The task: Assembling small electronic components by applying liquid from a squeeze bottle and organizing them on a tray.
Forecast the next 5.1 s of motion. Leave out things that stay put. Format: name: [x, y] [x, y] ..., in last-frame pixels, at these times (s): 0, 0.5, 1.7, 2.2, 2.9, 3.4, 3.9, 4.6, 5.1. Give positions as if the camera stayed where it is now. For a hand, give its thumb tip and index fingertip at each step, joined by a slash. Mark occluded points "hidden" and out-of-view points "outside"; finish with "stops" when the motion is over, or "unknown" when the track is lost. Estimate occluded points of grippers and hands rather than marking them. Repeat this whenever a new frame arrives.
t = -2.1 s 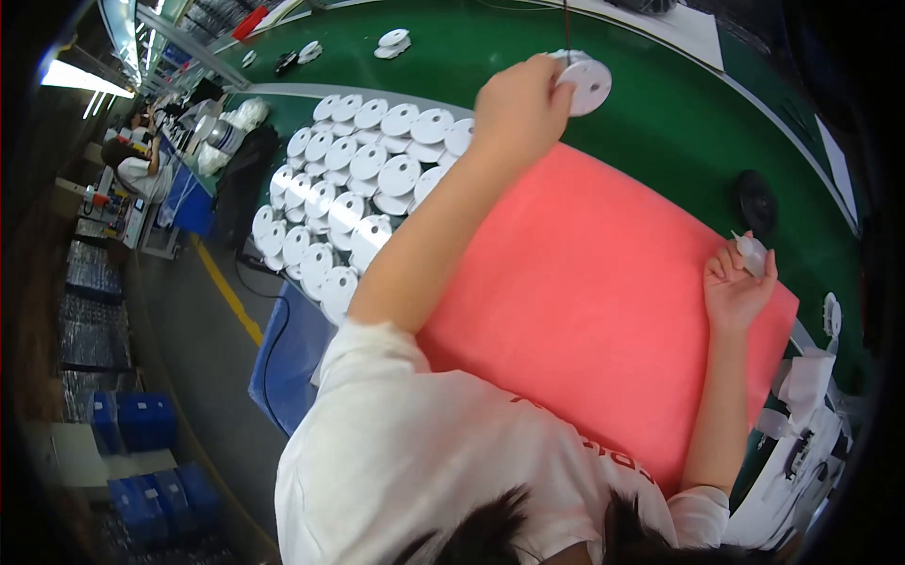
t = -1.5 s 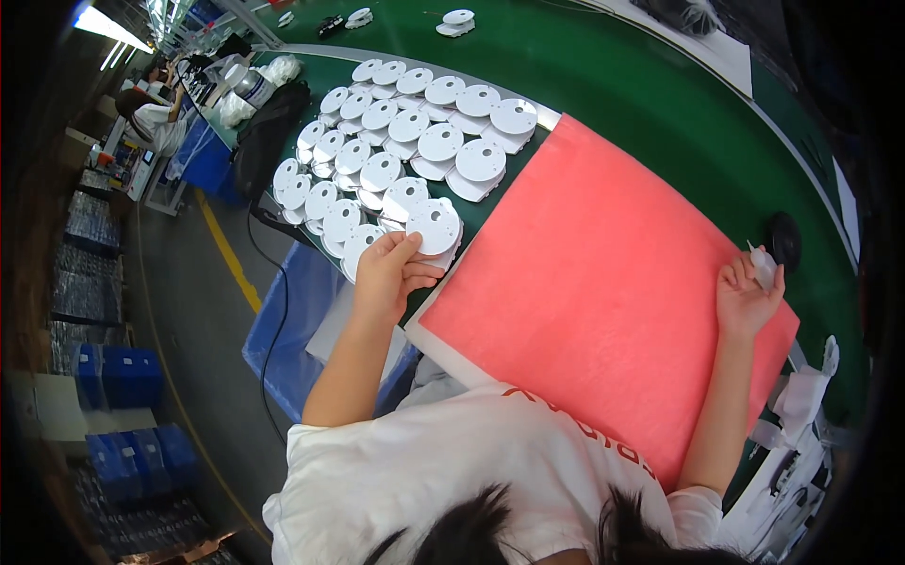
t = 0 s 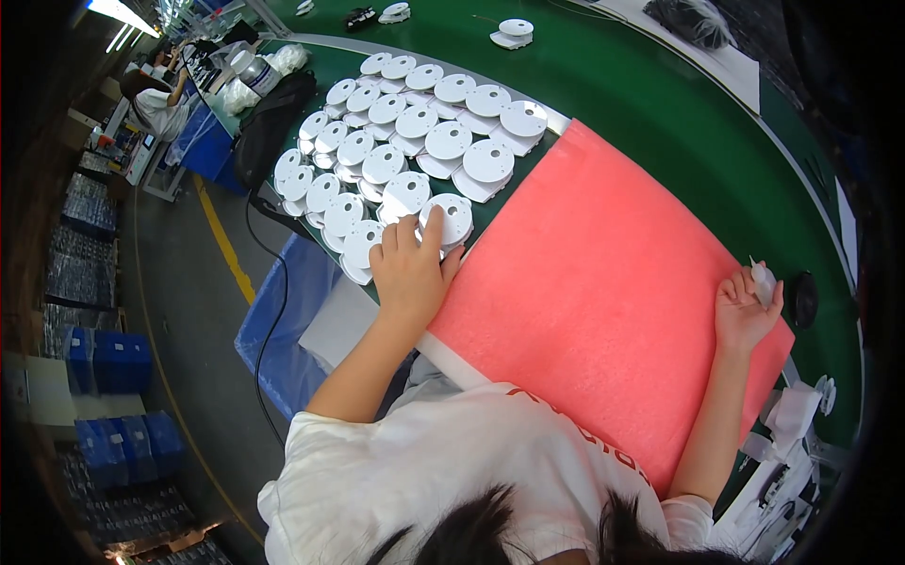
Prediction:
translucent squeeze bottle: [762, 282] [762, 282] [758, 284] [762, 286] [793, 416] [798, 408] [788, 415] [777, 426] [780, 419]
white round component with wire: [445, 222] [434, 208] hidden [436, 206] stops
white round component with wire: [513, 32] [513, 32] [513, 32] [671, 53] [744, 284] [749, 294] [761, 279] [790, 269] [779, 275]
left hand: [456, 251]/[437, 210] [443, 237]/[420, 200] [550, 48]/[537, 50] [603, 47]/[601, 57] [732, 317]/[777, 287] [733, 325]/[777, 296] [740, 319]/[782, 274] [756, 223]/[766, 238] [741, 198]/[773, 248]
right hand: [778, 281]/[762, 264] [777, 280]/[762, 265] [776, 282]/[759, 266] [779, 284]/[763, 267] [742, 431]/[816, 400] [754, 413]/[824, 385] [744, 415]/[814, 394] [729, 438]/[804, 424] [735, 423]/[809, 407]

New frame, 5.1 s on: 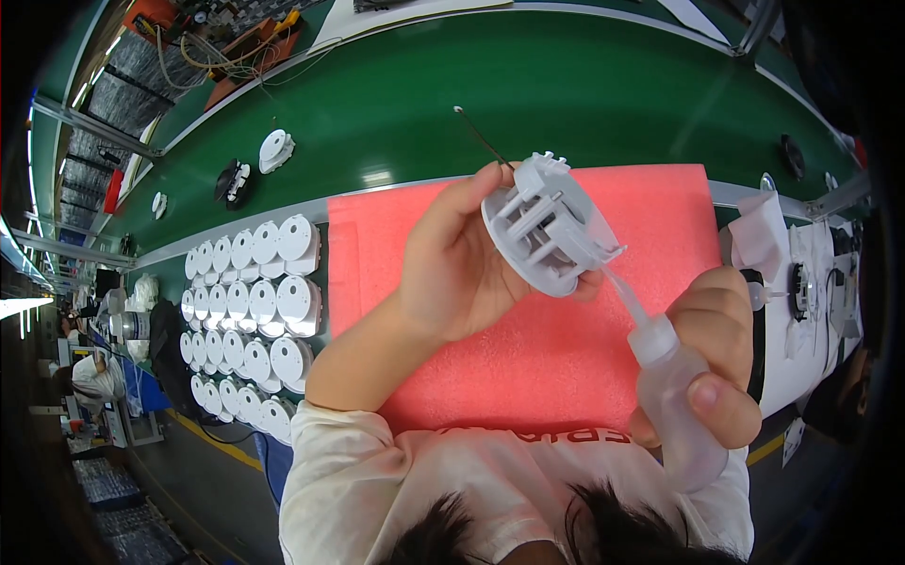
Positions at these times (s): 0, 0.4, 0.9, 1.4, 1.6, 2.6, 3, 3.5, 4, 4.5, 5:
translucent squeeze bottle: [679, 405] [676, 400] [723, 276] [627, 164] [629, 164] [622, 142] stops
white round component with wire: [549, 226] [522, 209] [480, 131] [512, 129] stops
white round component with wire: [276, 150] [276, 150] [276, 150] [276, 150] [336, 127] [298, 436] [304, 431] [298, 423] [302, 416] stops
left hand: [460, 162]/[560, 158] [450, 157]/[562, 169] [433, 90]/[483, 77] [426, 87]/[407, 75] [335, 107]/[328, 106] [298, 437]/[300, 435] [305, 430]/[313, 426] [297, 421]/[294, 424] [250, 421]/[246, 421] [196, 410]/[198, 384] [196, 401]/[199, 389]
right hand: [615, 429]/[717, 381] [621, 423]/[708, 380] [717, 296]/[716, 224] [635, 144]/[602, 150] [639, 144]/[607, 148] [632, 128]/[603, 128] stops

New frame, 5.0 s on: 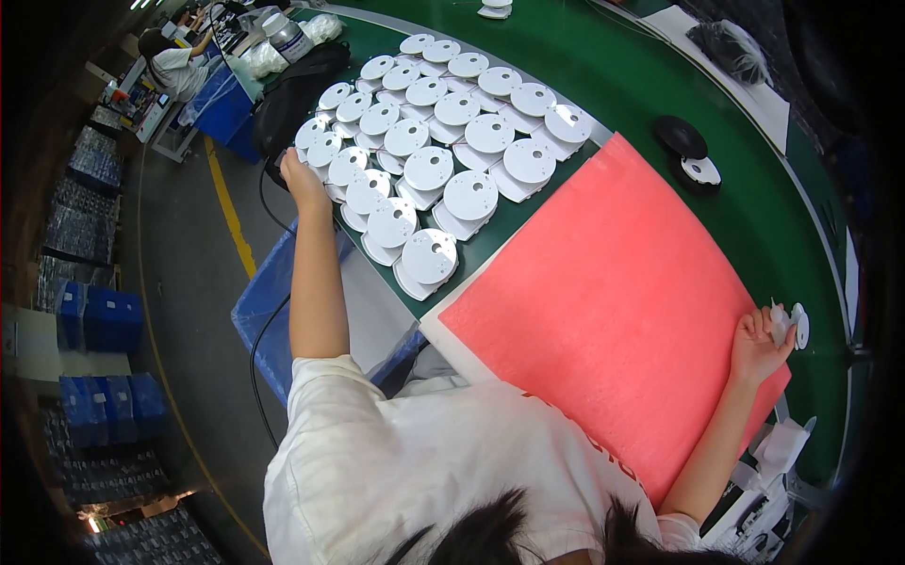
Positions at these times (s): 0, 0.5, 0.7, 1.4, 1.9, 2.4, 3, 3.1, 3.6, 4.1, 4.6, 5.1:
left hand: [285, 150]/[295, 143] [297, 106]/[307, 115] [293, 110]/[305, 121] [322, 87]/[327, 99] [327, 80]/[323, 86] [326, 78]/[315, 80] [439, 298]/[369, 228] [437, 292]/[367, 228] [416, 268]/[353, 212] [282, 151]/[306, 135] [280, 144]/[286, 140] [641, 55]/[633, 57]

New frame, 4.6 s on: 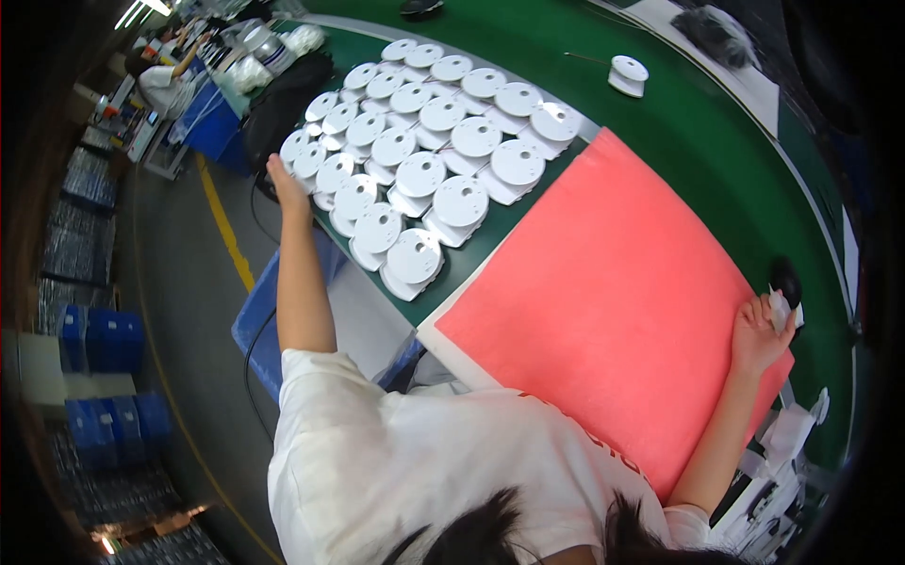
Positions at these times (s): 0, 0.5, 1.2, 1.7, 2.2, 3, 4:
translucent squeeze bottle: [779, 309] [773, 311] [782, 319] [810, 447] [810, 434] [796, 435] [788, 444]
white round component with wire: [628, 75] [628, 75] [706, 113] [785, 299] [786, 325] [790, 314] [780, 308]
left hand: [272, 158]/[278, 154] [625, 50]/[617, 52] [703, 99]/[700, 113] [756, 318]/[789, 301] [752, 362]/[783, 333] [759, 345]/[788, 314] [791, 242]/[785, 286]
right hand: [791, 310]/[780, 290] [790, 311]/[777, 295] [793, 318]/[781, 297] [791, 456]/[825, 431] [775, 436]/[829, 415] [763, 431]/[821, 420] [750, 450]/[811, 438]

